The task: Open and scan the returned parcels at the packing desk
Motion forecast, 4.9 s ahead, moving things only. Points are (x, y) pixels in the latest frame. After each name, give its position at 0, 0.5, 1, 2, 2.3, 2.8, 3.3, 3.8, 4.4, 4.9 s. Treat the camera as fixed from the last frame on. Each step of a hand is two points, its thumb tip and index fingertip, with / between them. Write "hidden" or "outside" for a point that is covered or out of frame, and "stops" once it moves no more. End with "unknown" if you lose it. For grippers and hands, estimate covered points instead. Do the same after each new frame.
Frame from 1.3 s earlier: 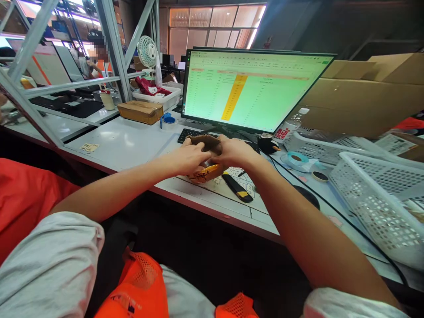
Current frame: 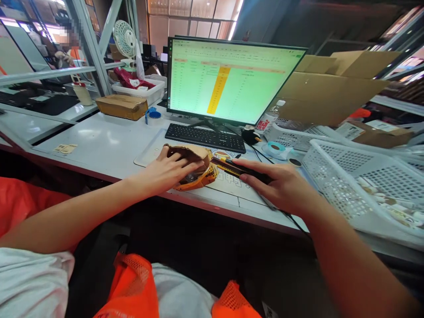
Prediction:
yellow-taped cardboard parcel: (193, 168) (193, 170) (192, 166) (191, 171) (187, 170) (190, 169) (182, 166) (168, 171) (165, 184) (156, 175)
black and yellow utility knife: (240, 170) (240, 185) (250, 171) (235, 180) (244, 184) (241, 195) (244, 194) (220, 182) (200, 190) (219, 171)
left hand: (180, 172)/(203, 162) (180, 177)/(204, 165) (176, 175)/(200, 156) (173, 175)/(198, 162) (171, 173)/(197, 159) (170, 174)/(194, 158) (177, 163)/(204, 161) (165, 154)/(164, 152) (159, 169)/(159, 166) (171, 150)/(153, 156)
right hand: (241, 176)/(230, 159) (242, 188)/(229, 174) (251, 177)/(241, 161) (238, 182)/(221, 169) (244, 185)/(229, 170) (243, 200)/(229, 185) (244, 197)/(237, 182) (218, 184)/(212, 170) (198, 193)/(192, 178) (222, 179)/(218, 166)

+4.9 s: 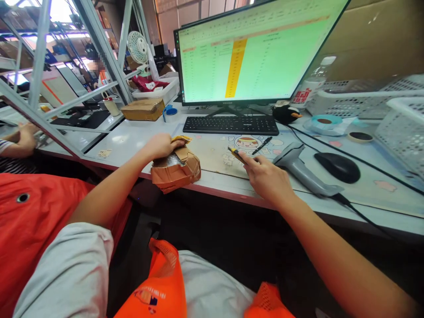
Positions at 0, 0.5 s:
black and yellow utility knife: (240, 157) (236, 172)
right hand: (246, 166)/(241, 152) (178, 157)/(192, 158)

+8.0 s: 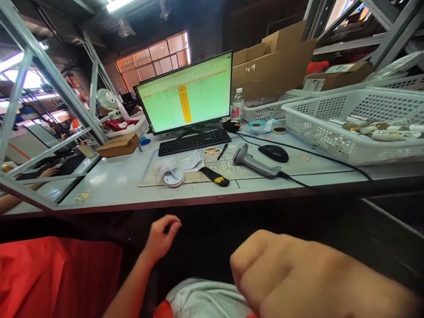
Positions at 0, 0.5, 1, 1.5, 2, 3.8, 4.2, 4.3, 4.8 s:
clear plastic bag: (169, 172) (168, 175) (165, 164) (167, 166) (164, 159) hidden hidden hidden hidden
round white tin with blue label: hidden hidden hidden hidden hidden (172, 186) (177, 185) (178, 184) (189, 184)
grey barcode scanner: (254, 163) (254, 163) (254, 163) (254, 163) (254, 163) (254, 163) (246, 160) (245, 160) (215, 171)
left hand: (179, 223)/(180, 225) (164, 159)/(162, 161) (156, 144)/(157, 149) (158, 156)/(160, 160) (144, 133)/(150, 144) (178, 195)/(170, 180) (187, 196)/(172, 178) (190, 196)/(171, 176) (198, 196)/(184, 173)
right hand: outside/(239, 317) (180, 186)/(173, 181) (173, 188)/(171, 176) (176, 178)/(174, 169) (176, 173)/(177, 165) unknown

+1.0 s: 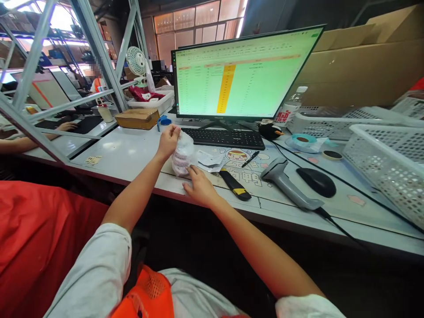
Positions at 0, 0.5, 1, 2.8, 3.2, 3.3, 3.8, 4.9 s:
round white tin with blue label: hidden hidden hidden (185, 180) (192, 184) (195, 183) (206, 186) (190, 187)
round white tin with blue label: hidden hidden hidden (182, 160) (182, 160) (182, 160) (182, 160) (177, 149)
grey barcode scanner: (288, 185) (288, 185) (288, 185) (288, 185) (279, 178) (278, 177) (246, 185) (268, 175)
left hand: (180, 129)/(180, 134) (177, 142)/(178, 147) (171, 112)/(173, 127) (187, 190)/(184, 172) (198, 197)/(189, 174) (203, 198)/(189, 172) (211, 200)/(204, 173) (175, 146)/(174, 150)
right hand: (185, 182)/(185, 168) (190, 172)/(191, 161) (191, 167)/(195, 158) unknown

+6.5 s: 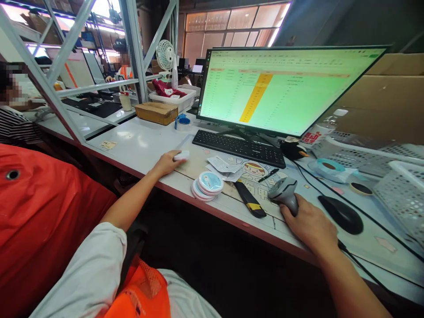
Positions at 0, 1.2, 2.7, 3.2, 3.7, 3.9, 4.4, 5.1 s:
round white tin with blue label: (202, 193) (212, 195) (176, 171) stops
round white tin with blue label: (210, 183) (212, 187) (179, 164) stops
round white tin with blue label: (181, 156) (214, 176) (179, 156) stops
grey barcode scanner: (286, 195) (287, 196) (290, 167) (271, 160) (243, 159) (246, 157) (290, 190) (295, 203)
flat white printed sachet: (220, 164) (220, 164) (218, 168) (223, 173) (221, 179) (221, 177) (223, 177) (227, 177)
flat white printed sachet: (232, 174) (232, 174) (232, 174) (193, 171) (191, 176) stops
left hand: (188, 158)/(182, 152) (216, 203)/(216, 174) (216, 183)/(216, 182) (233, 187)/(224, 175) (221, 196)/(220, 185) stops
right hand: (282, 202)/(294, 196) (287, 204)/(296, 196) (283, 178)/(288, 182) (266, 172)/(270, 175) (241, 165)/(252, 171) (245, 164)/(251, 171) (296, 196)/(306, 190) (338, 208)/(333, 199)

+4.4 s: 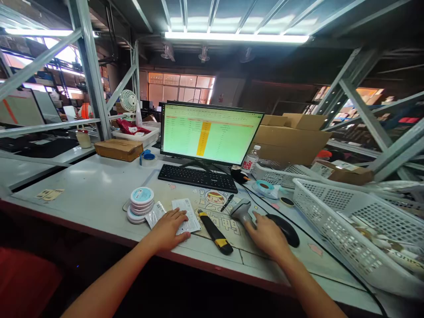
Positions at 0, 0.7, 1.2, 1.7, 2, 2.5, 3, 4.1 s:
grey barcode scanner: (243, 214) (250, 226) stops
flat white printed sachet: (187, 215) (191, 214) (198, 216) (198, 205) stops
black computer mouse: (286, 230) (280, 223) stops
left hand: (189, 235)/(189, 221) (188, 233)/(188, 221) (203, 216)/(199, 207) (221, 195)/(220, 186) (233, 195)/(229, 182) (233, 193)/(230, 184) (231, 192)/(228, 184) (229, 193)/(223, 190)
right hand: (248, 219)/(254, 211) (277, 223)/(272, 215) (279, 224)/(275, 216) (277, 224)/(274, 216) (278, 224)/(275, 216) (279, 225)/(274, 217) (279, 225)/(274, 217) (275, 224)/(270, 216)

